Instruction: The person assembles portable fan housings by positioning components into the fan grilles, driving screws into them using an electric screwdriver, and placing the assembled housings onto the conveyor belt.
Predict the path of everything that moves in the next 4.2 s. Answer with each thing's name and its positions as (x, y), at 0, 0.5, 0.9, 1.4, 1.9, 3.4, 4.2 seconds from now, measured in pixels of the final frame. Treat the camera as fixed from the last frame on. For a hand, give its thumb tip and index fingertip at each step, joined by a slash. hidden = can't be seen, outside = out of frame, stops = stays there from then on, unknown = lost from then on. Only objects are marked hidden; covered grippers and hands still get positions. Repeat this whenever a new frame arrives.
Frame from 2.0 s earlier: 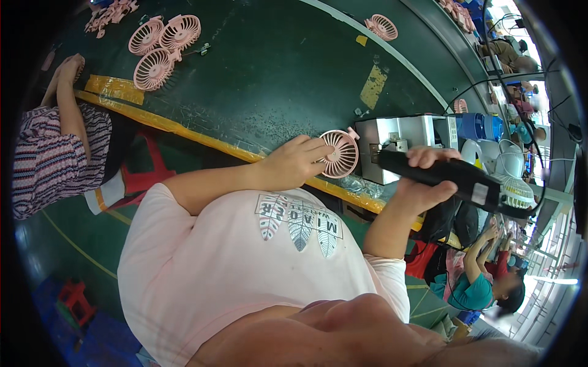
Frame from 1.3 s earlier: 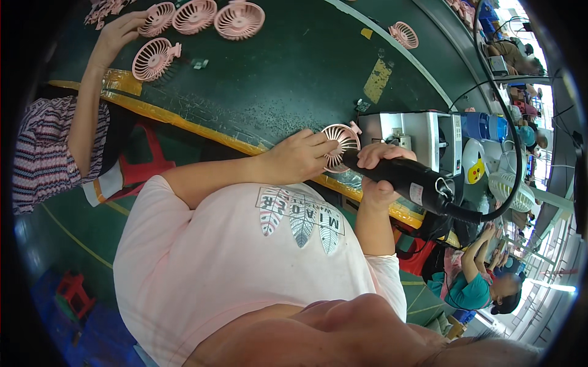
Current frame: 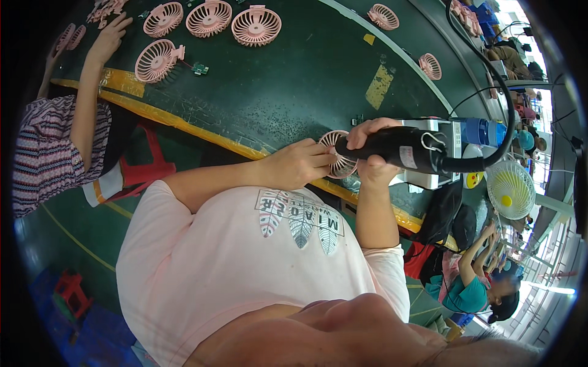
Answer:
black electric screwdriver: (397, 149) (428, 178) (460, 186) (440, 187) (446, 187) (426, 178) (430, 180)
pink fan housing: (338, 153) (320, 28) hidden hidden hidden (428, 58) (428, 58)
pink fan housing: (256, 26) (256, 26) (314, 98) (341, 146) (340, 151) (339, 160) (325, 64)
left hand: (319, 175)/(327, 170) (292, 36)/(297, 21) (302, 131)/(304, 124) (327, 174)/(325, 163) (326, 176)/(324, 166) (321, 178)/(328, 172) (296, 61)/(302, 49)
right hand: (372, 165)/(372, 126) (429, 198)/(423, 146) (460, 201)/(466, 162) (447, 216)/(444, 162) (457, 206)/(452, 162) (427, 199)/(428, 150) (437, 201)/(436, 148)

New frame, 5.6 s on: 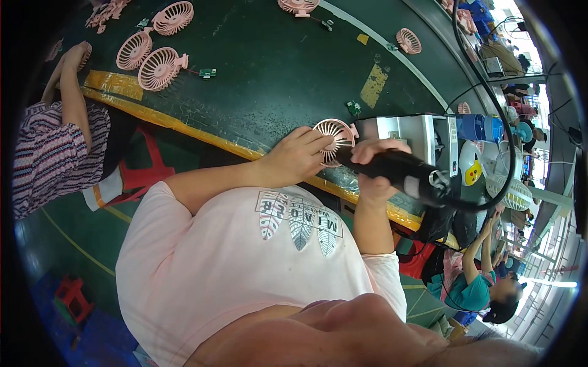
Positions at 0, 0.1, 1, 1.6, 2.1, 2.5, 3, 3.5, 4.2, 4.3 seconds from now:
black electric screwdriver: (395, 170) (411, 173) (398, 138) (410, 172) (406, 161) (457, 173) (405, 168) (411, 170) (454, 173) (454, 172)
pink fan housing: (333, 142) (332, 143) (337, 143) (296, 65) outside stops
pink fan housing: (173, 18) (173, 18) (173, 18) (173, 18) (243, 10) (334, 120) (328, 134) (325, 142) (334, 145) (334, 145)
left hand: (323, 166)/(323, 157) (319, 165)/(321, 157) (318, 175)/(323, 169) (299, 92)/(301, 88) (267, 38)/(262, 27) (313, 153)/(325, 136) (322, 164)/(322, 152) (318, 166)/(318, 156) (316, 174)/(321, 168) (316, 174)/(321, 168)
right hand: (382, 187)/(386, 143) (405, 187)/(407, 137) (382, 153)/(381, 118) (399, 187)/(404, 140) (404, 180)/(393, 135) (460, 192)/(456, 148) (398, 191)/(395, 136) (406, 192)/(400, 137) (466, 189)/(461, 153) (465, 184)/(459, 150)

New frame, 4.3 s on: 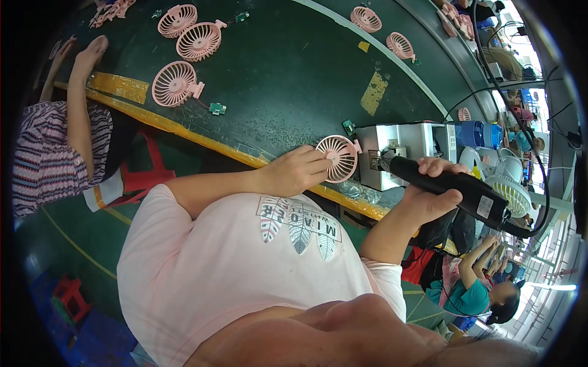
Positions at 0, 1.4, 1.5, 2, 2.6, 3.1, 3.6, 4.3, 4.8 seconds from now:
black electric screwdriver: (448, 187) (386, 143) (388, 142) (417, 176) (439, 200) (407, 185) (390, 180) (423, 198) (394, 156)
pink fan housing: (335, 159) (330, 158) (330, 157) (307, 76) (350, 13) stops
pink fan housing: (198, 42) (198, 42) (198, 42) (198, 42) (281, 98) (330, 156) (332, 155) (332, 182) (329, 162)
left hand: (316, 179)/(321, 174) (314, 180)/(324, 173) (315, 179)/(324, 172) (312, 85)/(320, 67) (284, 123)/(290, 111) (323, 179)/(323, 170) (323, 180)/(324, 170) (315, 181)/(323, 176) (315, 180)/(323, 173)
right hand: (457, 200)/(455, 165) (362, 155)/(367, 121) (367, 155)/(369, 120) (422, 197)/(415, 145) (440, 215)/(448, 179) (410, 206)/(407, 158) (374, 198)/(378, 155) (430, 224)/(430, 175) (381, 171)/(379, 133)

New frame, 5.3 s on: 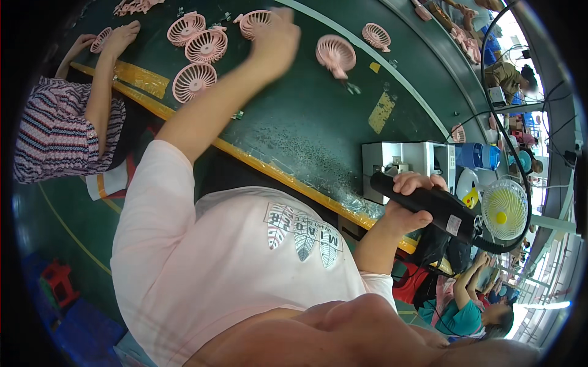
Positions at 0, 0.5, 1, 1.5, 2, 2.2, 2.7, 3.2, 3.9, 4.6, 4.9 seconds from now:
black electric screwdriver: (428, 205) (447, 202) (402, 202) (422, 191) (434, 199) (403, 192) (397, 180) (446, 202) (403, 194) (444, 212) (426, 200)
pink fan housing: (335, 53) (348, 27) stops
pink fan housing: (258, 25) (336, 158) (337, 170) (339, 166) (341, 177) (339, 177) (339, 178) (322, 39) stops
pink fan housing: (206, 46) (206, 46) (206, 46) (206, 46) (206, 46) (206, 46) (206, 46) (255, 65) (339, 163) (338, 174) (341, 179)
left hand: (286, 42)/(289, 29) (318, 177)/(326, 170) (325, 187)/(331, 176) (324, 187)/(329, 179) (321, 194)/(330, 189) (320, 194)/(328, 188) (318, 192)/(325, 189) (263, 94)/(268, 75) (324, 186)/(324, 179) (317, 188)/(323, 185) (321, 193)/(328, 189)
right hand: (430, 225)/(434, 176) (452, 222)/(452, 183) (395, 218)/(400, 173) (423, 204)/(422, 162) (443, 220)/(440, 175) (396, 210)/(402, 165) (389, 196)/(390, 154) (452, 221)/(453, 182) (394, 208)/(399, 166) (449, 235)/(455, 194) (435, 222)/(433, 174)

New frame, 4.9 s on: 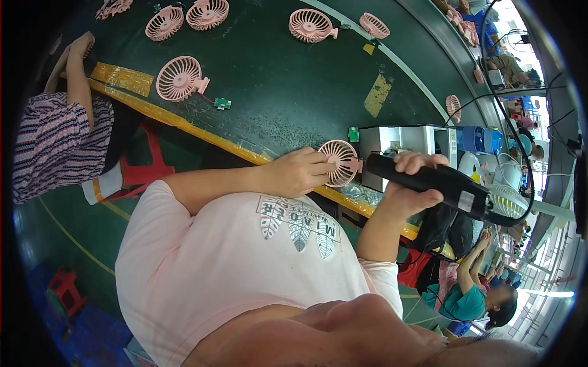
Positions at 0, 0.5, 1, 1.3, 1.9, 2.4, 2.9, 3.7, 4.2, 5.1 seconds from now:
black electric screwdriver: (430, 183) (392, 163) (422, 165) (442, 187) (427, 187) (400, 170) (458, 190) (399, 154) (427, 173) (435, 192)
pink fan housing: (336, 163) (334, 163) (334, 44) (459, 104) stops
pink fan housing: (208, 13) (208, 13) (208, 13) (235, 9) (335, 154) (337, 148) (334, 146) (336, 158) (330, 70) hidden
pink fan housing: (179, 78) (179, 78) (179, 78) (179, 78) (179, 78) (179, 78) (179, 78) (179, 78) (179, 78) (337, 154)
left hand: (317, 182)/(324, 177) (317, 182)/(324, 177) (316, 62)/(336, 50) (229, 23)/(224, 15) (315, 177)/(321, 166) (321, 176)/(328, 161) (313, 173)/(321, 168) (317, 179)/(324, 174) (326, 92)/(330, 83) (323, 178)/(327, 166)
right hand: (441, 206)/(435, 155) (375, 179)/(376, 139) (426, 183)/(417, 137) (450, 209)/(446, 160) (437, 210)/(429, 161) (386, 182)/(387, 145) (461, 214)/(461, 168) (381, 167)/(382, 132) (425, 189)/(420, 145) (443, 216)/(438, 168)

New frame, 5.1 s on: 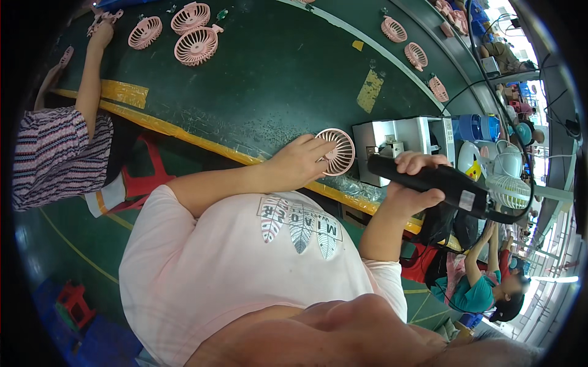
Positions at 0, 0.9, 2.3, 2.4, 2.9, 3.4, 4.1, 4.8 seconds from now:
black electric screwdriver: (432, 183) (425, 175) (431, 175) (448, 190) (437, 162) (390, 174) (451, 170) (392, 145)
pink fan housing: (333, 151) (336, 147) (316, 84) (303, 22) stops
pink fan housing: (196, 46) (196, 46) (196, 46) (198, 41) (329, 142) (326, 146) (329, 147) (333, 156)
left hand: (321, 176)/(324, 164) (322, 173)/(325, 164) (280, 85)/(283, 79) (217, 50)/(212, 32) (318, 168)/(318, 161) (317, 173)/(315, 165) (316, 171)/(317, 166) (316, 177)/(322, 171)
right hand: (442, 206)/(434, 158) (426, 198)/(420, 144) (436, 194)/(433, 143) (455, 216)/(457, 166) (451, 183)/(436, 140) (379, 194)/(379, 146) (458, 187)/(455, 148) (374, 158)/(378, 121)

